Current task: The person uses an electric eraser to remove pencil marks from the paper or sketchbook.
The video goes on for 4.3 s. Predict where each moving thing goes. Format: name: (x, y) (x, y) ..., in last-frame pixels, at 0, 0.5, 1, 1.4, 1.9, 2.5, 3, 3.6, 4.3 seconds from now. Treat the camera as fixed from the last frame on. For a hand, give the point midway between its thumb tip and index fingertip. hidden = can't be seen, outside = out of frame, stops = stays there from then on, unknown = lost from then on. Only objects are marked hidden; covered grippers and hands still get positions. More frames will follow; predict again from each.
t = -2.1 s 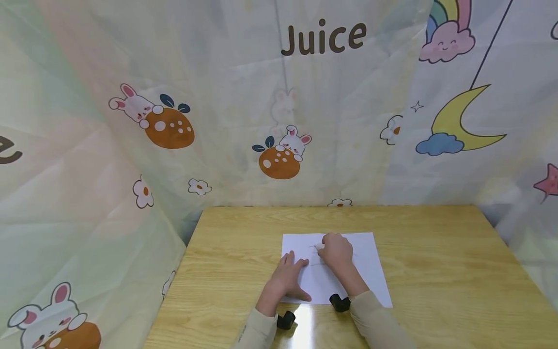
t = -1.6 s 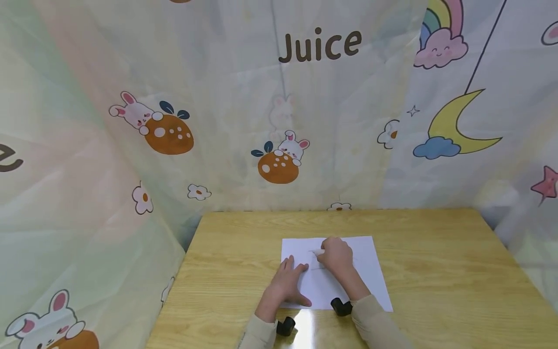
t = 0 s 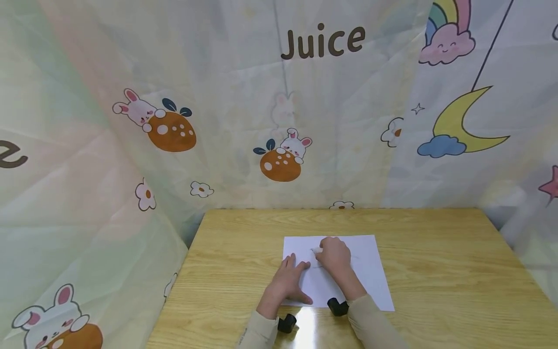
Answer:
white electric eraser pen: (318, 250) (318, 250) (317, 250) (316, 250) (316, 248) (324, 247) (358, 249) (377, 262) (378, 263)
right hand: (323, 254) (322, 254) (321, 254) (320, 253) (321, 254) (326, 252) (361, 255) (379, 267) (381, 267)

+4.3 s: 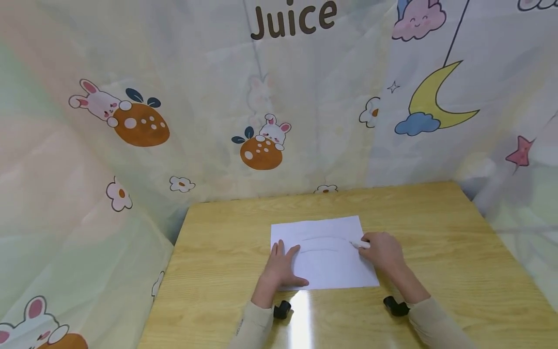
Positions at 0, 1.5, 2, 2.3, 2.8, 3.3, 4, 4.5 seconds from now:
white electric eraser pen: (362, 244) (353, 238) (355, 242) stops
left hand: (306, 265) (301, 268) (302, 275) (302, 277) (301, 275) (303, 275) (303, 266) (303, 262)

